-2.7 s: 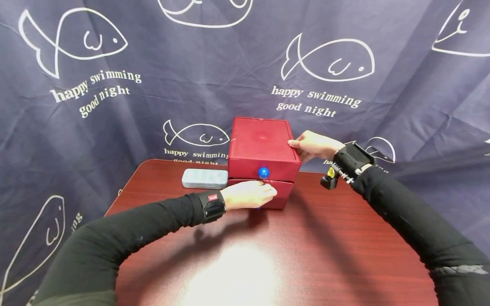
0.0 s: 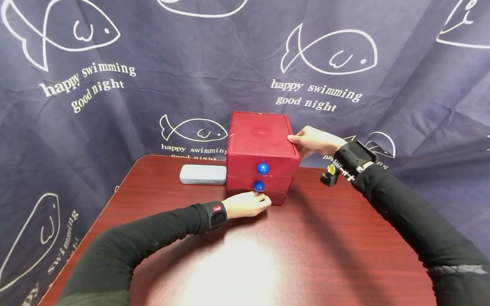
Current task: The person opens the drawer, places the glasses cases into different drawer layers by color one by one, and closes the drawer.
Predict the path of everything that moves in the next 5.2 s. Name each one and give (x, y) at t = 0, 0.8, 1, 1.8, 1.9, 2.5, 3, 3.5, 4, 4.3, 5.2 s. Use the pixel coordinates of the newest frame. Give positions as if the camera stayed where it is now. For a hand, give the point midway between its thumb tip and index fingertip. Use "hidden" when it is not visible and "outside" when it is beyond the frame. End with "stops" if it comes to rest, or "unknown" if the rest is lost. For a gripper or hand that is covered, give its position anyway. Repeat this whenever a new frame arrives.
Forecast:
red drawer with blue knob: (269, 199) (256, 205) (256, 208) (257, 224) (257, 225) (257, 233) stops
left hand: (261, 203) (262, 221) (262, 228) (264, 263) (264, 266) (260, 281) (263, 284) (266, 261) (221, 172) (203, 163) (199, 178)

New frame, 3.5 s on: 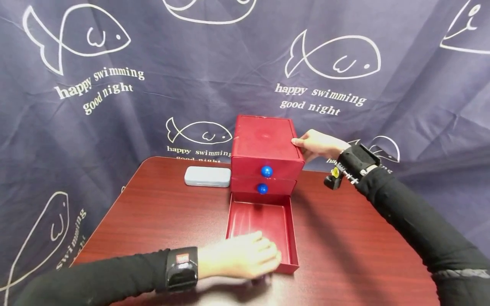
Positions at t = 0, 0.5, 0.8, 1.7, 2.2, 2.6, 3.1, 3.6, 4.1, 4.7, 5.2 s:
light blue glasses case: (207, 176) (207, 176) (207, 176) (209, 176) (209, 176) (208, 177) (209, 175) (209, 174) (206, 159) (203, 141) (223, 159)
left hand: (269, 261) (226, 173) (208, 165) (203, 179) (199, 179) (197, 178) (200, 177) (201, 176) (198, 164) (197, 150) (215, 171)

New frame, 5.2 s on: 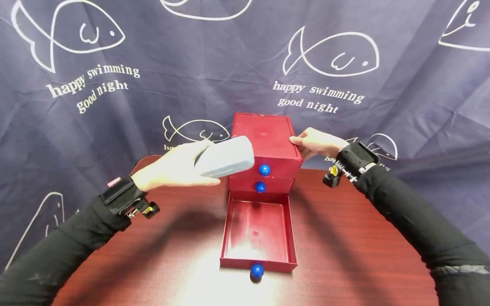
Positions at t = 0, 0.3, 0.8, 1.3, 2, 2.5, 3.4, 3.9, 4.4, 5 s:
light blue glasses case: (220, 159) (226, 173) (243, 212) (254, 220) (262, 225) (261, 226) (261, 227) stops

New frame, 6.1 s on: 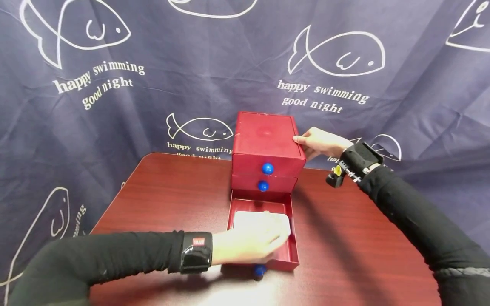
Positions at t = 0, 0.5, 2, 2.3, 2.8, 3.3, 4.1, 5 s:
red drawer with blue knob: (261, 234) (261, 234) (263, 230) (264, 225) (263, 218) (262, 213) (261, 201) (271, 199)
left hand: (277, 243) (270, 288) (269, 271) (272, 263) (269, 245) (266, 236) (266, 216) (265, 205)

